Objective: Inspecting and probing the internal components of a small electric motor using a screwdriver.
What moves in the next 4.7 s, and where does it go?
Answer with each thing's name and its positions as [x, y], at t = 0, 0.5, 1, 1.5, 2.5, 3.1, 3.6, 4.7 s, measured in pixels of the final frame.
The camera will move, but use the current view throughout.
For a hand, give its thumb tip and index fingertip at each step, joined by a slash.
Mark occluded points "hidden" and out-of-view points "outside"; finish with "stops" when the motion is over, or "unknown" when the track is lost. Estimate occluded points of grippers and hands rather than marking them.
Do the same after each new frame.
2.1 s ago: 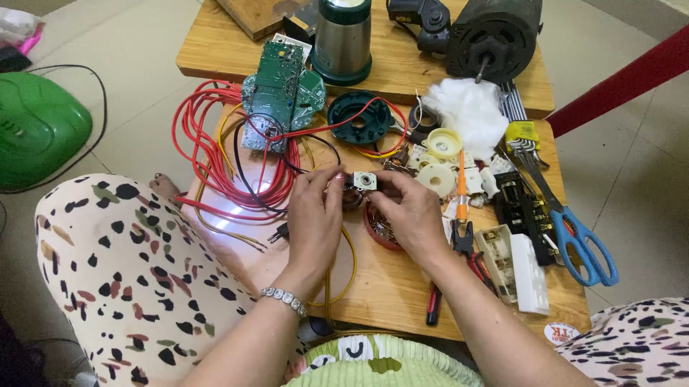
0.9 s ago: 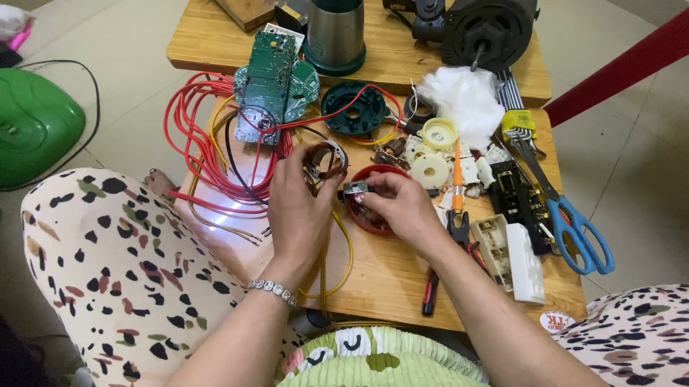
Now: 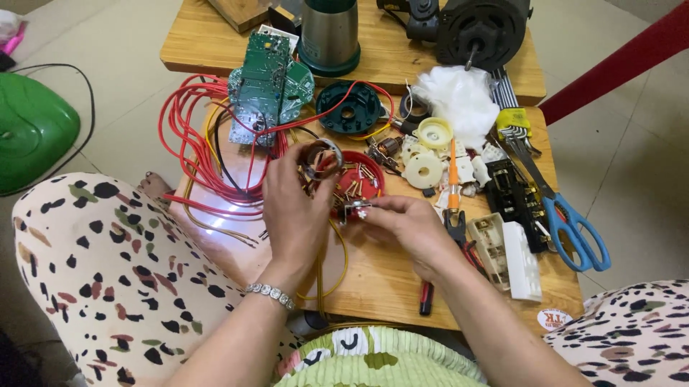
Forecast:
ring-shaped motor stator with copper windings: [321, 160] [376, 187] [389, 206] [395, 206] stops
small silver motor end bracket: [355, 206] [427, 171] [419, 172] [409, 187] [402, 201] [403, 200] [397, 198] [398, 198]
round red dish of screws: [351, 185] [345, 171] stops
left hand: [339, 176]/[307, 144] [388, 210]/[375, 173] [394, 227]/[383, 183] [398, 231]/[387, 182] [402, 233]/[386, 192] [402, 231]/[386, 192] [397, 227]/[385, 188] [397, 226]/[383, 187]
right hand: [364, 213]/[370, 205] [442, 177]/[443, 168] [421, 193]/[431, 176] [416, 208]/[419, 183] [411, 218]/[415, 191] [407, 220]/[413, 191] [409, 230]/[412, 193] [413, 221]/[416, 195]

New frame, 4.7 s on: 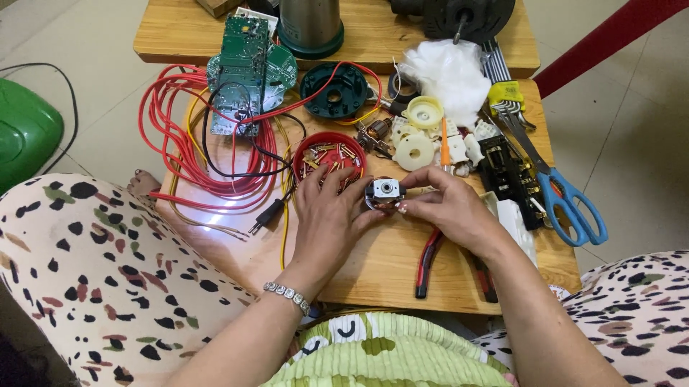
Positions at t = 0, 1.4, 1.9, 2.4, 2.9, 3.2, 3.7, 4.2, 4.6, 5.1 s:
small silver motor end bracket: [385, 188] [376, 185] [385, 186] [389, 185] [392, 185] [392, 187] [388, 190] [411, 164] [398, 172] [395, 178]
left hand: [385, 216]/[371, 178] [380, 199]/[369, 176] [384, 201]/[378, 173] [386, 208]/[366, 165] [383, 214]/[369, 174] [385, 222]/[374, 176] [386, 222]/[371, 180] [386, 216]/[369, 174] [387, 226]/[378, 177] [388, 219]/[375, 170]
right hand: [401, 210]/[404, 184] [397, 216]/[394, 179] [394, 215]/[396, 167] [393, 213]/[395, 176] [394, 216]/[396, 172] [396, 198]/[396, 170] [392, 201]/[391, 175] [423, 170]/[419, 159] [412, 179]/[409, 166] [406, 188]/[408, 169]

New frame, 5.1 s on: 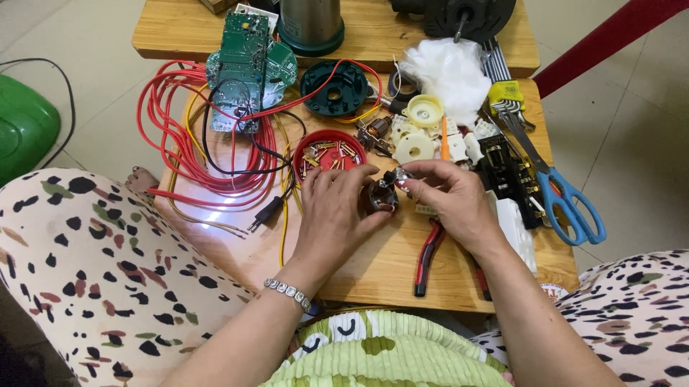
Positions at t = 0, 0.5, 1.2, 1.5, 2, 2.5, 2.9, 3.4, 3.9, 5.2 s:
small silver motor end bracket: [395, 177] [386, 188] stops
right hand: [406, 187]/[408, 168] [392, 199]/[394, 176] [386, 200]/[392, 173] [395, 219]/[400, 169] [400, 216]/[398, 179] [406, 205]/[407, 182] [407, 206]/[411, 181] [402, 212]/[406, 187] [403, 213]/[407, 188] [421, 170]/[409, 186]

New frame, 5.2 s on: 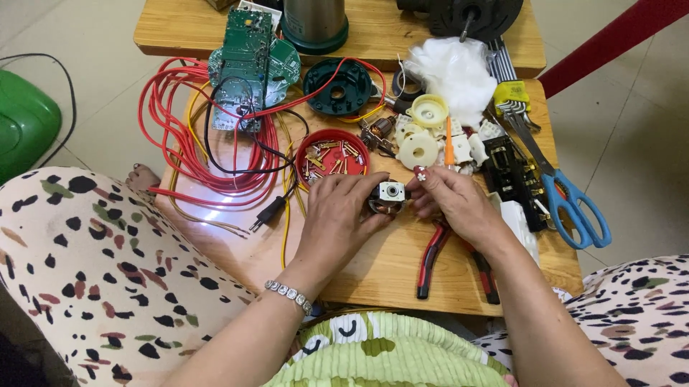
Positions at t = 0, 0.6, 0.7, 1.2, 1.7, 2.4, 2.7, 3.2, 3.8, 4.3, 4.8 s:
ring-shaped motor stator with copper windings: [385, 203] [387, 204] [387, 206] [385, 199] [367, 169] [367, 179] [387, 196] [387, 196] [382, 194] [374, 186] [385, 190]
small silver motor end bracket: [392, 191] [393, 192] [394, 194] [389, 186] [346, 161] [366, 179] hidden hidden hidden hidden hidden
motor rotor with metal mounting plate: [378, 133] [378, 133] [378, 133] [378, 133] [378, 133] [378, 133] [378, 133] [375, 137] [390, 144] [432, 185] [403, 210]
left hand: [387, 223]/[386, 174] [387, 223]/[399, 165] [387, 224]/[402, 174] [387, 217]/[393, 168] [365, 162]/[356, 144] [344, 163]/[373, 186] [367, 173]/[385, 193] [369, 175]/[386, 196] [364, 173]/[384, 194] [353, 169]/[377, 191] [363, 175]/[380, 190]
right hand: [423, 170]/[411, 186] [422, 171]/[411, 188] [422, 172]/[411, 189] [424, 167]/[412, 188] [396, 183]/[393, 180] [393, 184]/[390, 182] [394, 169]/[393, 157] [384, 155]/[386, 142] [415, 149]/[415, 143] [462, 179]/[453, 173] [426, 194]/[417, 187]

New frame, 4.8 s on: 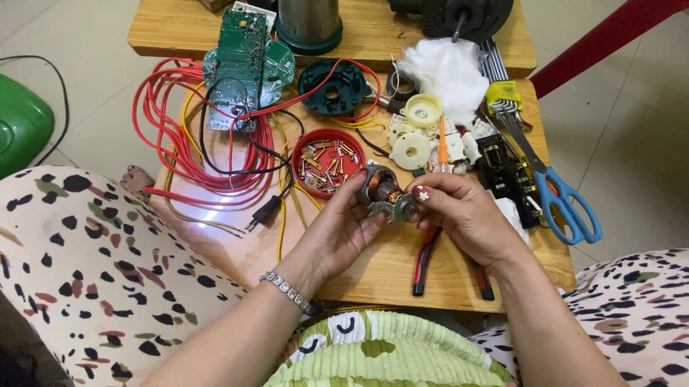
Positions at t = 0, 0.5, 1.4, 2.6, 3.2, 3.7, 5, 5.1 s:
ring-shaped motor stator with copper windings: [380, 187] [387, 193] [389, 192] [402, 183] [406, 182] [395, 180] [402, 188] [402, 189]
motor rotor with metal mounting plate: [397, 204] [404, 207] [407, 195] [408, 180] [397, 190] [403, 199] [388, 198] [388, 198]
left hand: [358, 172]/[375, 187] [375, 180]/[372, 174] [377, 183]/[365, 163] [383, 183]/[388, 159] [380, 183]/[389, 162] [387, 188]/[378, 159] [364, 211]/[378, 168] [364, 212]/[374, 172]
right hand: [421, 190]/[411, 183] [418, 187]/[411, 179] [414, 179]/[405, 164] [434, 170]/[421, 175] [407, 198]/[416, 159] [395, 217]/[403, 156] [395, 206]/[403, 169] [397, 204]/[404, 168]

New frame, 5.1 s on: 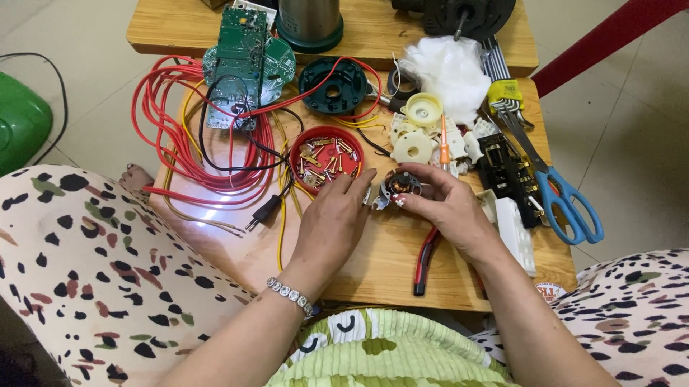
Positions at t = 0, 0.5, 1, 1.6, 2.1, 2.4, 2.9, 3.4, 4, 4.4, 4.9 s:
small silver motor end bracket: [370, 193] [370, 170] [382, 165] [390, 177] [393, 177] [394, 177] [395, 182] [390, 184] [390, 186] [393, 181] [415, 163]
motor rotor with metal mounting plate: [388, 197] [388, 194] [388, 195] [394, 195] [388, 201] [402, 193] [406, 194] [408, 193] [407, 196] [410, 193] [398, 188]
left hand: [364, 210]/[373, 171] [373, 189]/[375, 168] [367, 168]/[367, 155] [373, 175]/[379, 163] [386, 187]/[385, 174] [400, 198]/[391, 163] [399, 199]/[395, 169] [399, 201]/[386, 173] [402, 202]/[383, 181] [396, 195]/[384, 174] [425, 223]/[388, 139]
right hand: [397, 203]/[403, 167] [392, 200]/[402, 165] [390, 201]/[400, 167] [387, 208]/[398, 168] [390, 209]/[399, 169] [391, 208]/[401, 169] [390, 213]/[400, 167] [389, 216]/[402, 162] [387, 217]/[399, 163] [388, 214]/[396, 163] [407, 186]/[418, 156]

